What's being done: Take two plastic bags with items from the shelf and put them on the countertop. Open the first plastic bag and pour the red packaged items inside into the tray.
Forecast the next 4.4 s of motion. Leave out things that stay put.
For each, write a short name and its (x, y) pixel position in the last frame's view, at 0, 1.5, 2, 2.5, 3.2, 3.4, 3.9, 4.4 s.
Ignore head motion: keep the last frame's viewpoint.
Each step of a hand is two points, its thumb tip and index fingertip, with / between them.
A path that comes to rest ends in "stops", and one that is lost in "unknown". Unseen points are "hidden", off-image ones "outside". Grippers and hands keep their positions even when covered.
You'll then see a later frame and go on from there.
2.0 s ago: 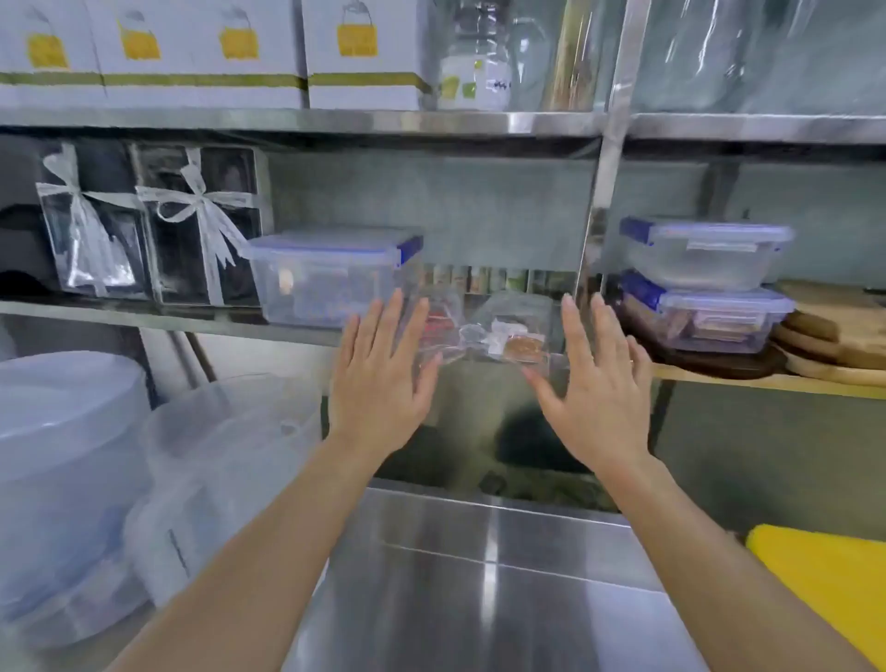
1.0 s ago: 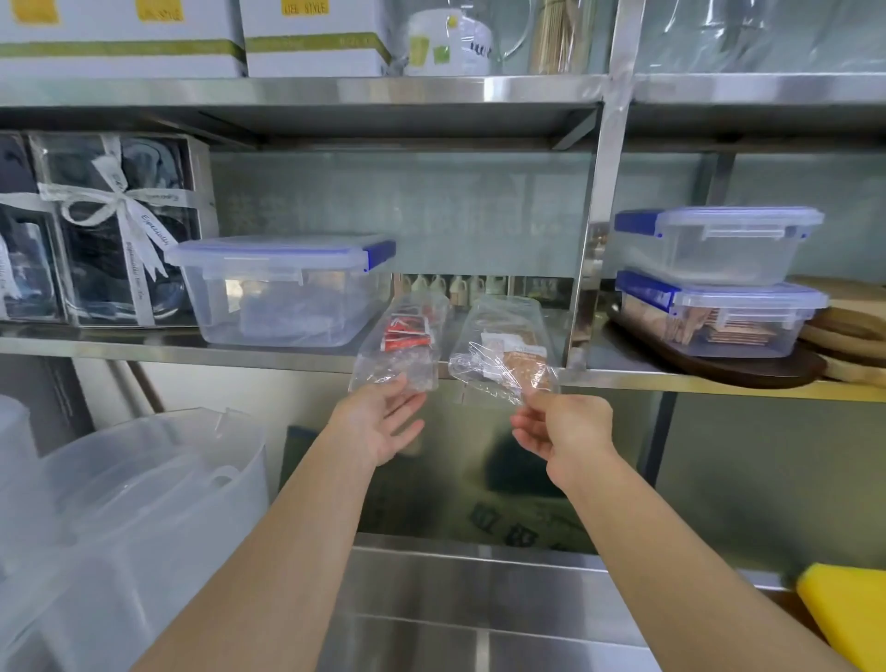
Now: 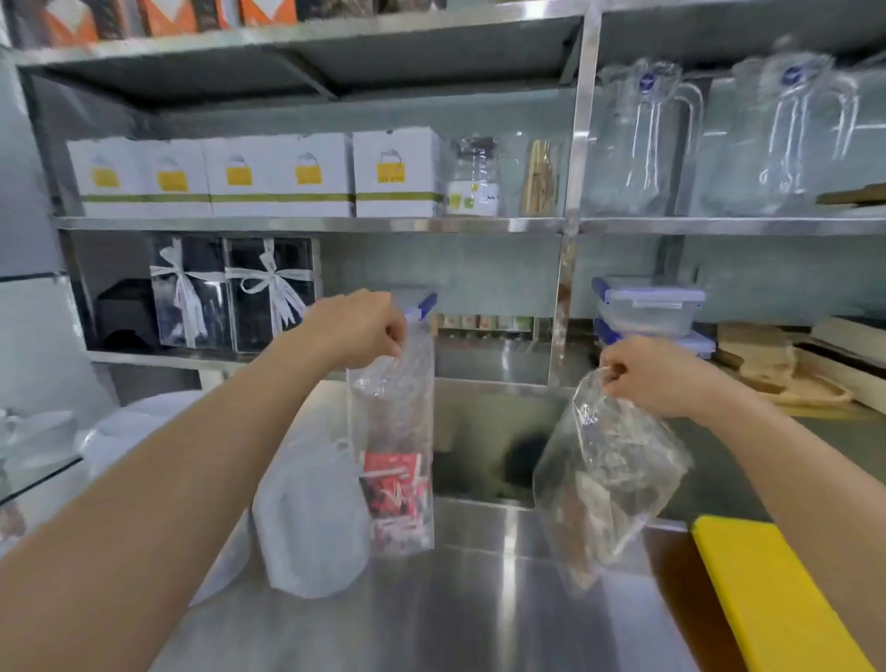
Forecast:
clear plastic bag: (393, 443) outside outside outside outside outside outside outside
clear plastic bag: (605, 478) outside outside stops
bunch of red packets: (393, 496) outside outside outside outside outside outside outside
bunch of brown and white packets: (584, 524) outside outside stops
left hand: (398, 346)/(399, 353) (454, 613)/(458, 621) (431, 614)/(410, 589) outside outside outside outside outside
right hand: (609, 383)/(618, 396) (524, 619)/(517, 622) (503, 616)/(498, 601) outside outside outside outside outside

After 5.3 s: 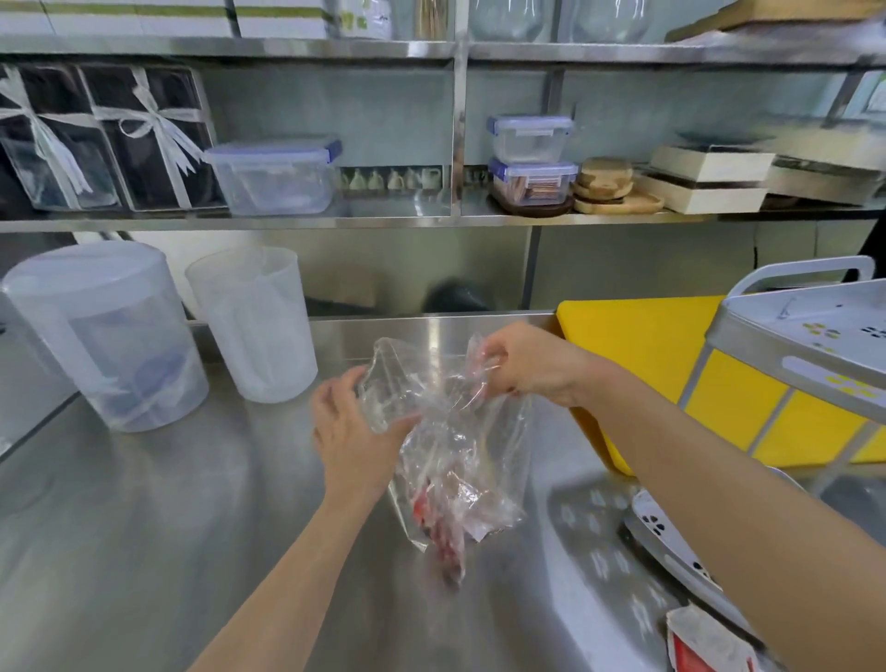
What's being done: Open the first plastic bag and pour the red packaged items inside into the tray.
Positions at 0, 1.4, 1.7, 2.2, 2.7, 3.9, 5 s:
clear plastic bag: (446, 443) (493, 334) (504, 290) (506, 238) (450, 212) outside outside
bunch of red packets: (438, 529) (498, 435) (475, 425) (493, 414) (559, 400) outside outside
left hand: (429, 412)/(374, 371) (475, 239)/(492, 242) (474, 168)/(484, 170) (448, 110)/(465, 99) (165, 167)/(174, 158) (529, 81)/(523, 63) outside/(849, 324)
right hand: (470, 396)/(464, 379) (517, 192)/(512, 208) (578, 301)/(586, 334) (526, 388)/(520, 384) (576, 327)/(573, 334) outside outside

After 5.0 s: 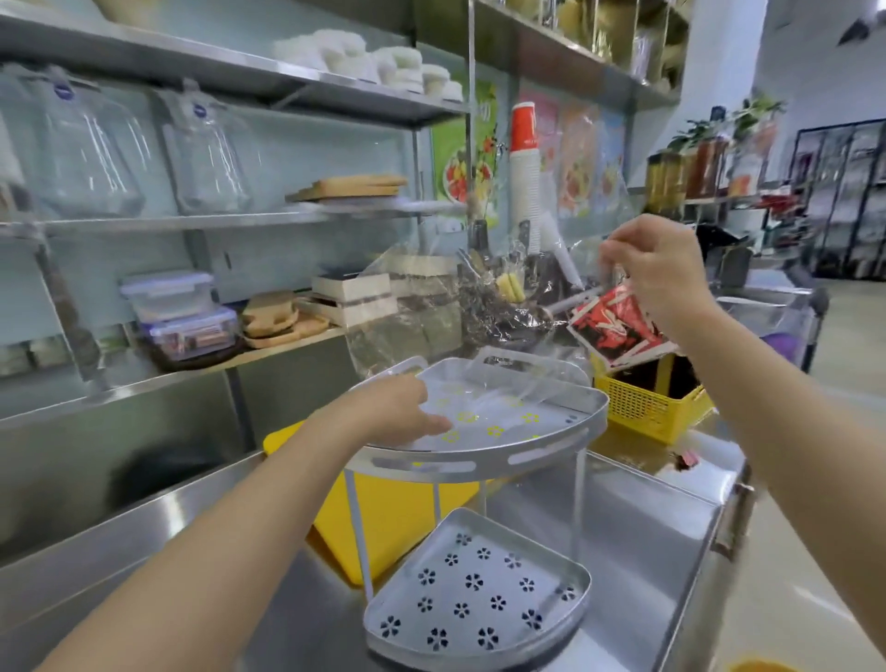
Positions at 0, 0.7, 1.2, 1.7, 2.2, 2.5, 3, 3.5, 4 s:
clear plastic bag: (491, 291) (516, 309) (518, 304) (539, 303) (541, 309) (519, 310) (513, 275) (495, 261) (485, 266)
bunch of red packets: (619, 327) (612, 327) (608, 367) (616, 367) (625, 360) (612, 337) (598, 301) (568, 338) (557, 374)
left hand: (448, 417)/(414, 410) (502, 250)/(462, 180) (576, 214)/(573, 222) (603, 195)/(599, 210) (564, 209)/(565, 214) (497, 206)/(489, 216) (430, 195)/(431, 211) (419, 201)/(405, 195) (393, 257)/(387, 259)
right hand: (600, 244)/(599, 250) (561, 256)/(562, 261) (590, 291)/(590, 296) (637, 388)/(634, 381) (667, 376)/(658, 380) (670, 298)/(663, 305) (640, 184)/(636, 198) (605, 124)/(606, 143) (561, 251)/(561, 255)

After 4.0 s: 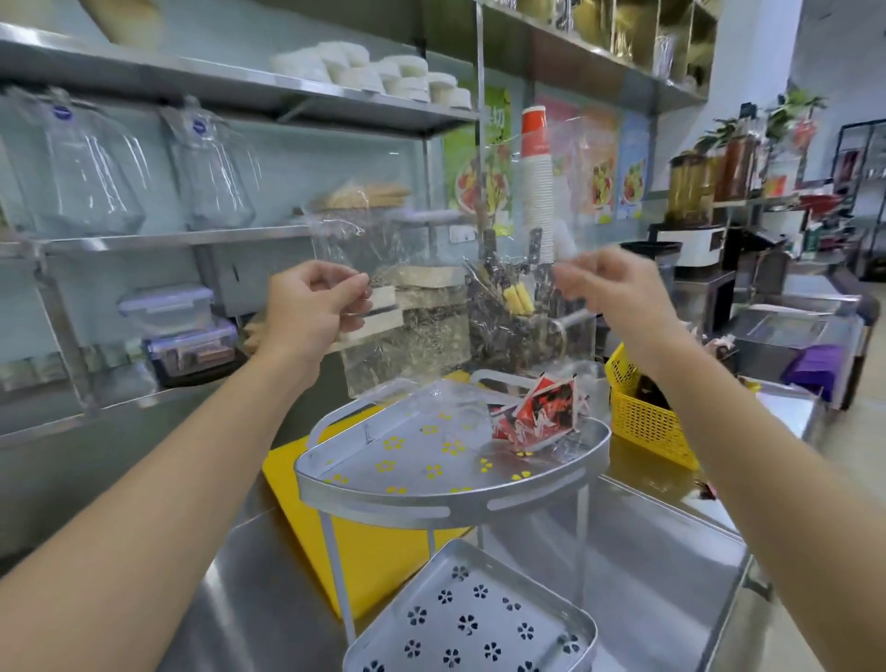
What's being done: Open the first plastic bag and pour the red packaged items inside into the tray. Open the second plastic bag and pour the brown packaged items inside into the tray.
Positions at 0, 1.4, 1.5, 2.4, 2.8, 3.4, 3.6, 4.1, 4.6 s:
clear plastic bag: (464, 284) (145, 423) (56, 544) outside outside stops
bunch of red packets: (536, 413) (522, 439) stops
left hand: (365, 275)/(357, 277) (27, 445)/(14, 473) outside unknown
right hand: (551, 266)/(554, 270) (310, 340)/(318, 354) (234, 410)/(241, 424) outside outside outside outside (147, 657)/outside (155, 631)/(151, 643)

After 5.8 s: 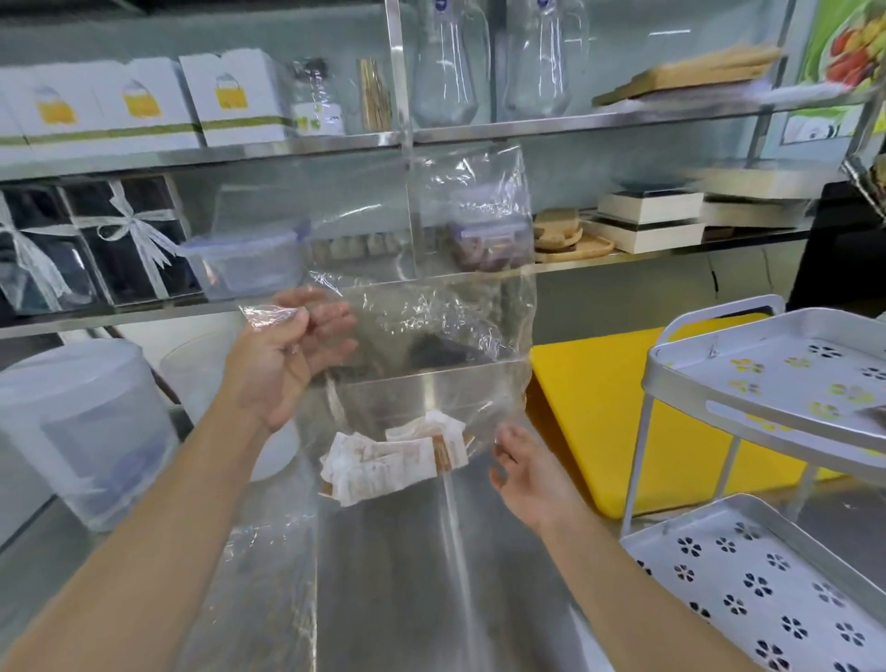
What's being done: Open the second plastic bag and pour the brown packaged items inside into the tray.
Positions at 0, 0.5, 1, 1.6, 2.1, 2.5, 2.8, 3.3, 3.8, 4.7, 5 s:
clear plastic bag: (408, 326) (416, 351) (453, 376) (517, 489) (620, 513) (741, 565) (754, 564) (769, 586) (773, 577) (791, 549) (800, 541)
bunch of brown and white packets: (395, 457) (478, 434) (574, 445) (671, 554) (783, 655) outside (858, 667) outside outside outside outside
left hand: (316, 314)/(336, 304) (294, 382)/(276, 367) (304, 432)/(304, 437) (693, 409)/(681, 294) outside/(880, 464) outside outside outside outside (815, 638)/(742, 522) outside/(807, 531)
right hand: (494, 434)/(491, 420) (555, 312)/(564, 316) (597, 285)/(607, 288) (682, 390)/(698, 395) (884, 535)/(874, 531) outside outside outside outside outside outside

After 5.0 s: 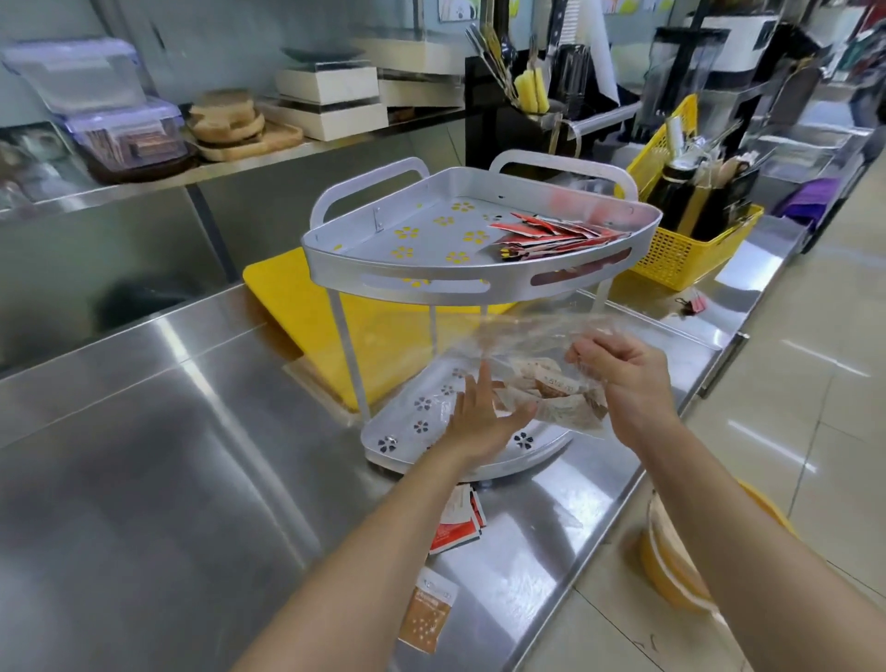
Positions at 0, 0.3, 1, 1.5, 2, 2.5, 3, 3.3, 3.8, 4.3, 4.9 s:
clear plastic bag: (478, 367) (505, 362) (493, 383) (491, 355) (489, 356) (468, 361) (466, 373) (457, 373) (451, 375) (460, 412) (431, 524)
bunch of brown and white packets: (547, 391) (554, 397) (526, 403) (536, 369) (538, 375) (533, 371) (522, 398) (513, 403) (522, 412) stops
left hand: (538, 402)/(484, 356) (503, 356)/(510, 332) (509, 338)/(504, 347) (459, 318)/(460, 327) (434, 326)/(432, 331) (457, 381)/(451, 366) (420, 365)/(422, 361) (425, 375)/(426, 372) (427, 389)/(425, 377) (404, 427)/(423, 419) (381, 490)/(376, 471)
right hand: (574, 343)/(573, 344) (576, 353)/(577, 345) (550, 395)/(551, 380) (586, 364)/(582, 359) (570, 307)/(572, 299) (550, 346)/(543, 334) (521, 316)/(519, 302) (534, 345)/(529, 332) (507, 319)/(501, 300) (543, 397)/(554, 408) (581, 436)/(584, 431)

